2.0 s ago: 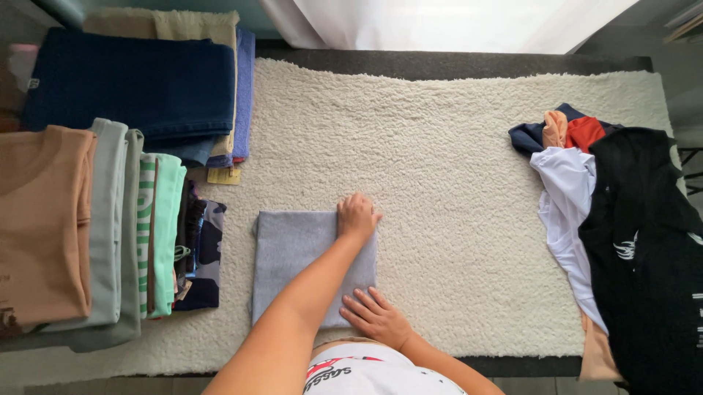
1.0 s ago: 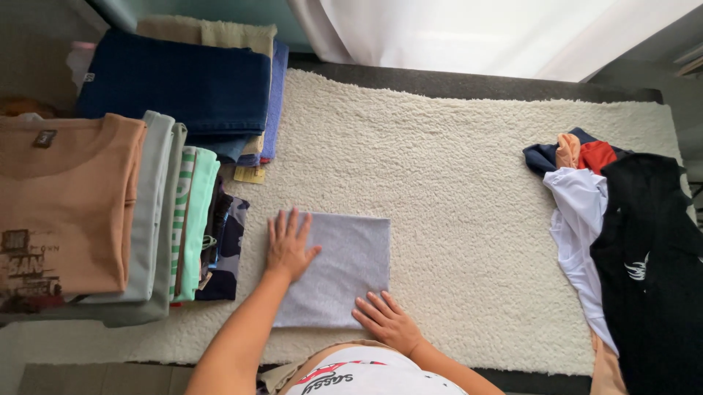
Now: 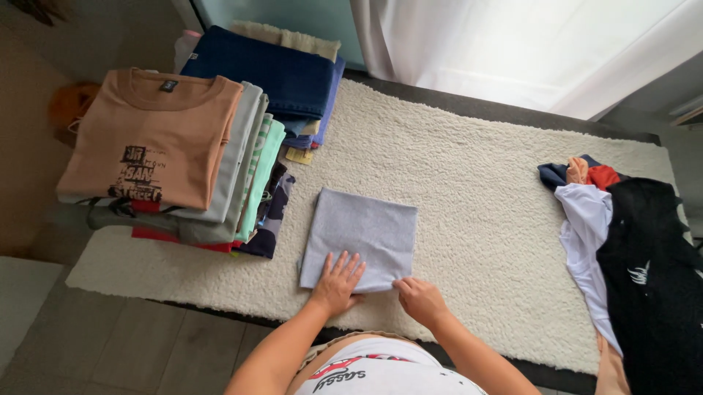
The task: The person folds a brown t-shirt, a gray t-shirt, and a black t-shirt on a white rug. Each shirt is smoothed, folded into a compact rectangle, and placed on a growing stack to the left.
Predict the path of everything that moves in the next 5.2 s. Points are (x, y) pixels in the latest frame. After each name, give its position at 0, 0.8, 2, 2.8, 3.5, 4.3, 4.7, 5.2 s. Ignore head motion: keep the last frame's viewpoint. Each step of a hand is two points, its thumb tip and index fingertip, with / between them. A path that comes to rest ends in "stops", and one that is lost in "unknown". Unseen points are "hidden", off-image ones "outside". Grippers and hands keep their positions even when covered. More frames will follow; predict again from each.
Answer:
light gray t-shirt with small print: (360, 240) (384, 234) (394, 255) (393, 254) (369, 297) (231, 219) (125, 62) (171, 130)
left hand: (364, 298)/(365, 263) (382, 215)/(385, 220) (345, 275)/(344, 269) (360, 287)/(350, 288) (302, 295)/(297, 310) (68, 215)/(70, 224) outside (71, 166)/(65, 167)
right hand: (401, 293)/(395, 284) (438, 278)/(440, 267) (433, 297)/(434, 294) (427, 296)/(422, 299) (443, 288)/(442, 302) (321, 219)/(314, 227) (180, 136)/(175, 143) (192, 186)/(195, 191)

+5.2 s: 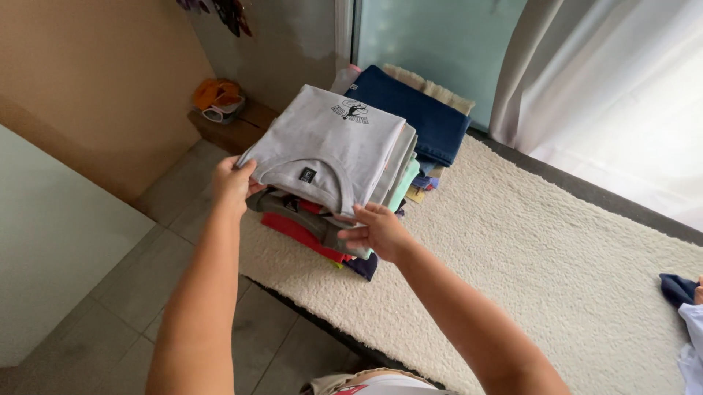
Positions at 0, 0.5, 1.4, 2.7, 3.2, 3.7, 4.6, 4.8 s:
left hand: (251, 158)/(243, 157) (354, 242)/(352, 232) (430, 331)/(433, 301) (460, 345)/(436, 290) (459, 346)/(433, 289) (625, 391)/(619, 367) outside/(617, 370) (568, 358)/(586, 361)
right hand: (353, 205)/(349, 209) (439, 321)/(435, 324) outside outside outside (634, 389)/(627, 385) outside outside

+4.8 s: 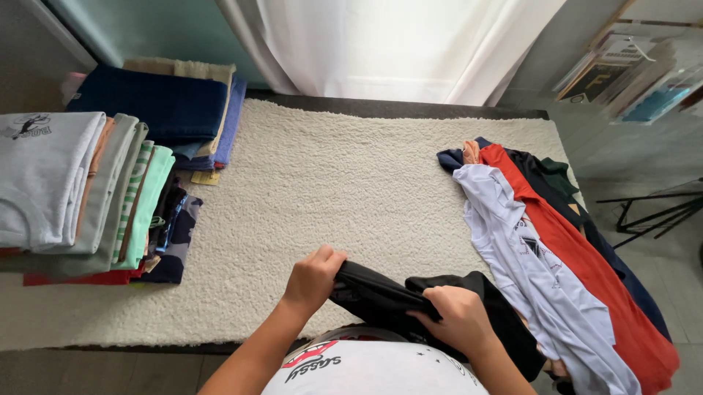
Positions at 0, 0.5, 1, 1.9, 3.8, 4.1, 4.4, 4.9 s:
black t-shirt with white graphic: (423, 313) (438, 259) (367, 253) (346, 291) (332, 255) (333, 237) (342, 105) (328, 112)
left hand: (329, 267)/(340, 262) (285, 212)/(282, 213) (133, 179)/(137, 165) (131, 233)/(126, 219) (214, 336)/(207, 347) (230, 255)/(234, 259) (161, 57)/(165, 73) (175, 177)/(178, 178)
right hand: (411, 312)/(426, 299) (598, 270)/(589, 252) (542, 247)/(536, 203) (553, 271)/(540, 273) (497, 155)/(506, 150) (476, 273)/(473, 285) (577, 67)/(557, 72) (565, 196)/(560, 202)

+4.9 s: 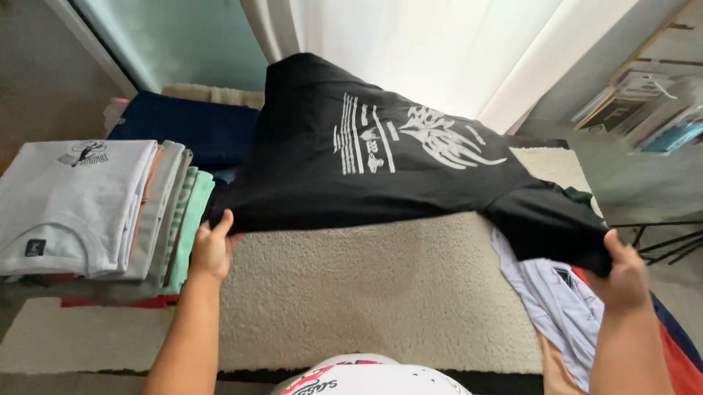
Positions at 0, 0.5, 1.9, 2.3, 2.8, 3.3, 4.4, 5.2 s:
black t-shirt with white graphic: (384, 154) (375, 249) (368, 275) (373, 270) (371, 268) (371, 265) (371, 271) (373, 251)
left hand: (229, 211)/(230, 211) (244, 308)/(245, 315) (240, 315)/(227, 319) (234, 303)/(221, 303) (239, 319)/(226, 329) (234, 335)/(221, 347) (234, 370)/(237, 357) (246, 277)/(241, 277)
right hand: (607, 234)/(601, 240) (511, 356)/(510, 351) (497, 326)/(506, 334) (510, 309)/(515, 316) (502, 331)/(508, 347) (504, 349)/(510, 369) outside (532, 266)/(532, 268)

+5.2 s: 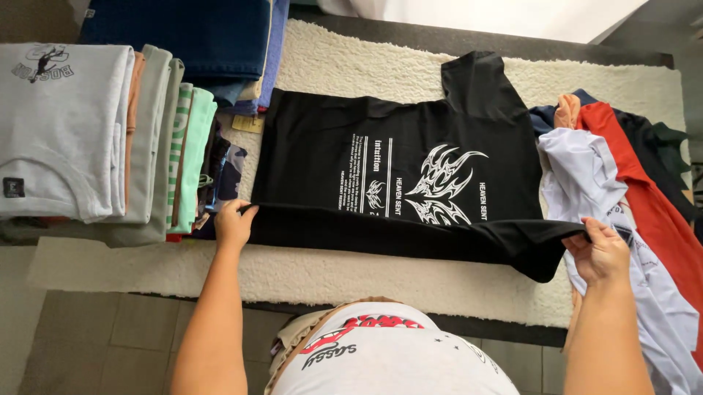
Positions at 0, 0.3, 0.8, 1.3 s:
right hand: (588, 217)/(587, 219) (556, 188)/(557, 189) (538, 193)/(539, 194) (537, 246)/(543, 256)

